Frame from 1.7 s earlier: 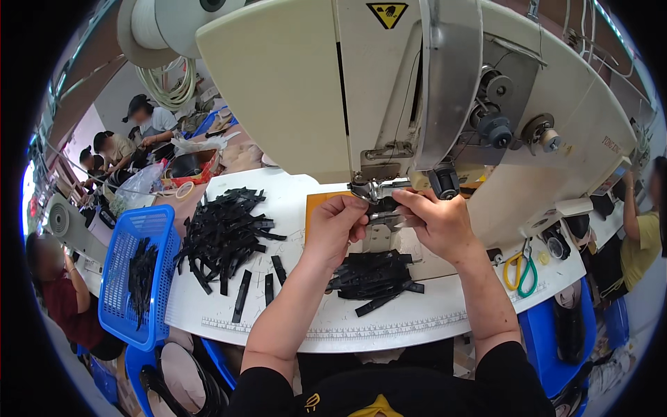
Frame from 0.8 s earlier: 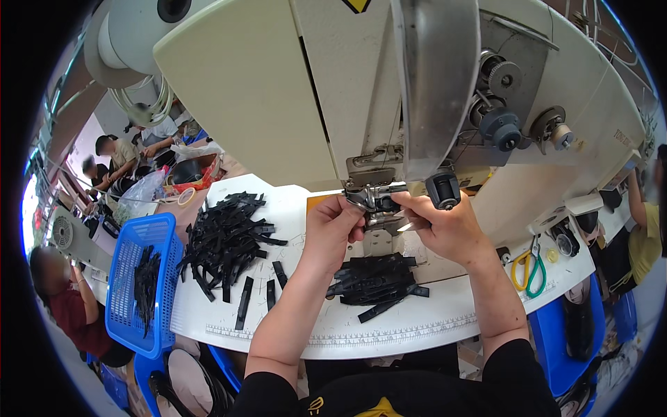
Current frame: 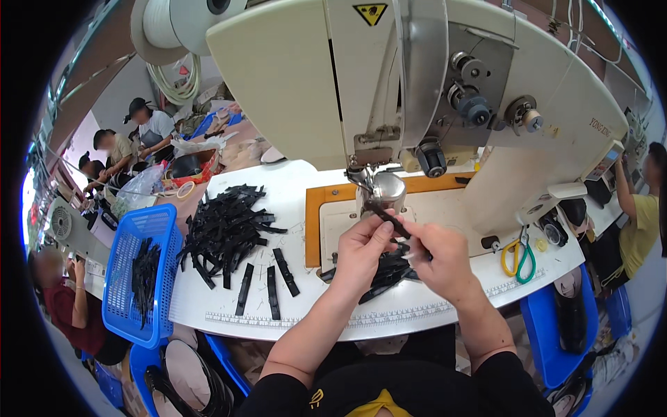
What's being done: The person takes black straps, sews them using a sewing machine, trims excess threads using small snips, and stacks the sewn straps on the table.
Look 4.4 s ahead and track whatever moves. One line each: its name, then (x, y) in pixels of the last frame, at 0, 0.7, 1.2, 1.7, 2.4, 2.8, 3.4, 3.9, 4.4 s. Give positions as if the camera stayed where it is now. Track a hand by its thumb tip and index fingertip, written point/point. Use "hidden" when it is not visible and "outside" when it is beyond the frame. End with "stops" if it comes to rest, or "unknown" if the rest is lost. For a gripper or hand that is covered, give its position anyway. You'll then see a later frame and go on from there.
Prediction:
black strap: (394, 222) (386, 256) hidden hidden hidden hidden hidden hidden hidden
black strap: (286, 272) (286, 272) (286, 272) (286, 272) (286, 272) (286, 272) (286, 272) (284, 261) (275, 281)
black strap: (273, 293) (273, 293) (273, 293) (273, 293) (273, 293) (273, 293) (273, 293) (276, 297) (251, 275)
small thread snips: (410, 228) (421, 264) (448, 249) (477, 259) (444, 288) (433, 295) (426, 284) (426, 275) (416, 298)
left hand: (387, 222)/(394, 215) (367, 266)/(369, 255) (341, 228)/(338, 225) (373, 253)/(371, 248) (329, 286)/(328, 280) (323, 293)/(323, 287) (241, 282)/(238, 275) (275, 276)/(267, 256) (256, 283)/(258, 272)
right hand: (413, 242)/(404, 224) (410, 268)/(411, 251) (447, 252)/(452, 238) (478, 265)/(482, 251) (441, 298)/(447, 282) (430, 303)/(437, 287) (418, 281)/(422, 276) (420, 272)/(422, 267) (403, 293)/(406, 288)

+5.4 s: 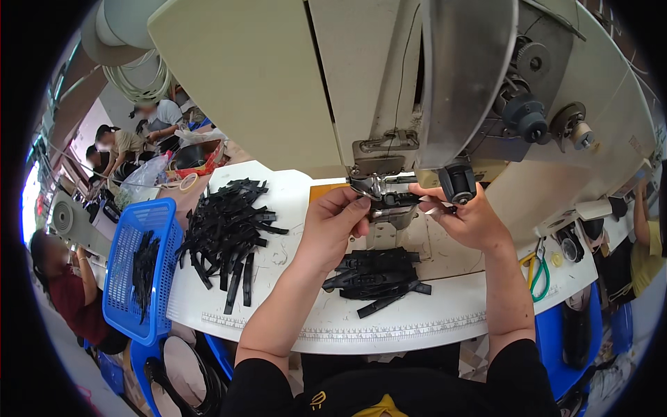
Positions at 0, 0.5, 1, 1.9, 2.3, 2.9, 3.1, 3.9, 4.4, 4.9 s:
black strap: (396, 200) (397, 191) (399, 191) (365, 288) (300, 315) stops
small thread snips: (442, 210) (437, 201) (437, 199) (428, 321) (467, 283) (475, 285) (488, 282) (460, 256) (442, 282) hidden
left hand: (367, 199)/(369, 200) (370, 188)/(371, 194) (370, 190)/(372, 198) (328, 279)/(334, 271) (356, 262)/(329, 219) (414, 202)/(396, 196) (405, 224)/(401, 221) (417, 224)/(418, 204) (428, 196)/(418, 191) (423, 220)/(407, 200)
right hand: (434, 208)/(414, 193) (432, 200)/(422, 185) (430, 198)/(425, 188) (409, 311)/(398, 299) (439, 275)/(436, 264) (451, 278)/(448, 269) (462, 274)/(457, 264) (439, 251)/(426, 249) (428, 277)/(424, 273) (498, 220)/(512, 217)

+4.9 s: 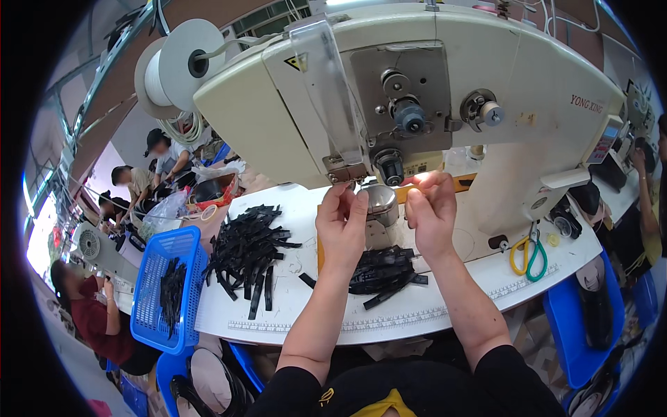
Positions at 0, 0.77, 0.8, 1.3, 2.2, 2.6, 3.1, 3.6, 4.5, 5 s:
small thread snips: hidden hidden hidden hidden hidden (452, 240) (378, 213) (419, 227) stops
left hand: (361, 193)/(353, 184) (360, 267)/(364, 262) (352, 259)/(355, 253) (347, 215)/(355, 212) (358, 247)/(353, 236) (351, 227)/(353, 218) (341, 212)/(341, 206) (341, 197)/(341, 191) (347, 193)/(345, 189) (349, 191)/(347, 188)
right hand: (413, 189)/(421, 185) (370, 241)/(361, 239) (378, 257)/(369, 254) (499, 383)/(498, 384) (401, 283)/(388, 282) (449, 242)/(449, 223) (378, 225)/(385, 212) (412, 236)/(422, 219) stops

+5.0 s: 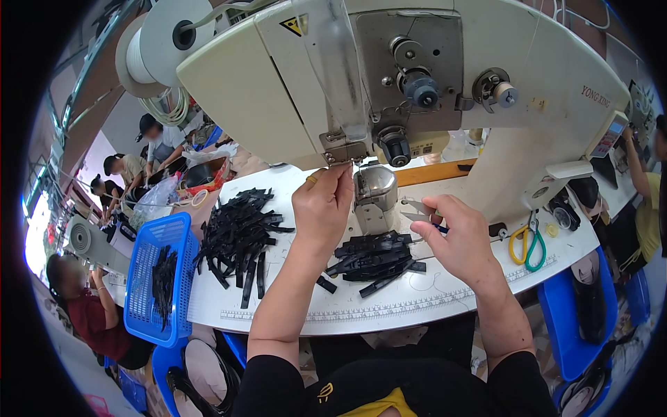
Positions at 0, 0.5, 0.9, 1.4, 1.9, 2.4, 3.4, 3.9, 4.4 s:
small thread snips: (425, 216) (424, 212) (415, 212) (385, 181) (412, 211) (429, 217) stops
left hand: (349, 171)/(346, 167) (352, 169)/(351, 164) (354, 168)/(355, 161) (359, 167)/(361, 156) (369, 201)/(382, 187) (358, 179)/(358, 173) (363, 172)/(364, 166) stops
right hand: (419, 227)/(428, 206) (416, 222)/(425, 203) (406, 223)/(415, 202) (382, 171)/(385, 163) (390, 199)/(394, 196) (408, 205)/(406, 203) (413, 206)/(412, 205) stops

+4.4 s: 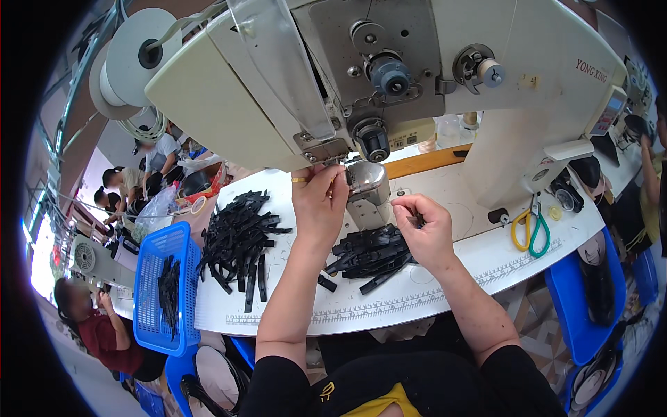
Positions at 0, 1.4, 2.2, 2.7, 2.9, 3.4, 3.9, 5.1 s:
black strap: (325, 283) (325, 283) (325, 283) (325, 283) (325, 283) (325, 283) (325, 283) (305, 255)
small thread snips: (417, 218) (384, 185) (427, 191) (436, 245) (433, 255) (425, 278) (417, 298) (446, 250)
left hand: (342, 175)/(342, 168) (331, 183)/(331, 170) (302, 187)/(300, 176) (343, 258)/(344, 249) (376, 313)/(378, 304) (387, 406)/(405, 399) (217, 413)/(214, 412) (271, 258)/(282, 252)
right hand: (395, 209)/(394, 208) (374, 173)/(376, 169) (406, 181)/(411, 184) (427, 247)/(421, 238) (426, 292)/(412, 282) (407, 361)/(402, 350) (401, 313)/(406, 299) (299, 270)/(296, 259)

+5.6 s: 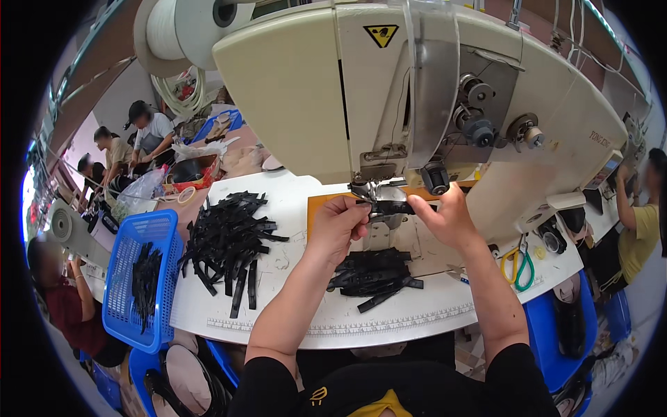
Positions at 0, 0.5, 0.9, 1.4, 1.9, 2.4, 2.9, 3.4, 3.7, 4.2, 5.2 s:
black strap: (390, 207) (385, 202) (383, 200) (384, 198) (384, 200) (390, 191) (388, 259) (374, 281) (374, 289) (349, 279) (351, 306)
small thread snips: (460, 276) (460, 276) (460, 276) (460, 276) (460, 276) (460, 276) (460, 276) (449, 274) (391, 285) (406, 293) (368, 293)
left hand: (365, 206)/(362, 210) (371, 196)/(369, 196) (371, 188)/(372, 192) (376, 187)/(374, 192) (375, 189)/(374, 194) (380, 215)/(382, 221) (382, 259)/(387, 254) (363, 282)/(367, 277) (365, 291)/(368, 284) (339, 298)/(343, 298) (344, 325)/(341, 327)
right hand: (412, 204)/(414, 191) (412, 199)/(399, 186) (414, 196)/(400, 184) (418, 193)/(400, 184) (420, 193)/(402, 186) (418, 199)/(416, 188) (437, 283)/(443, 266) (450, 280)/(450, 276) (390, 296)/(394, 283) (395, 303)/(399, 287) (364, 304)/(364, 291)

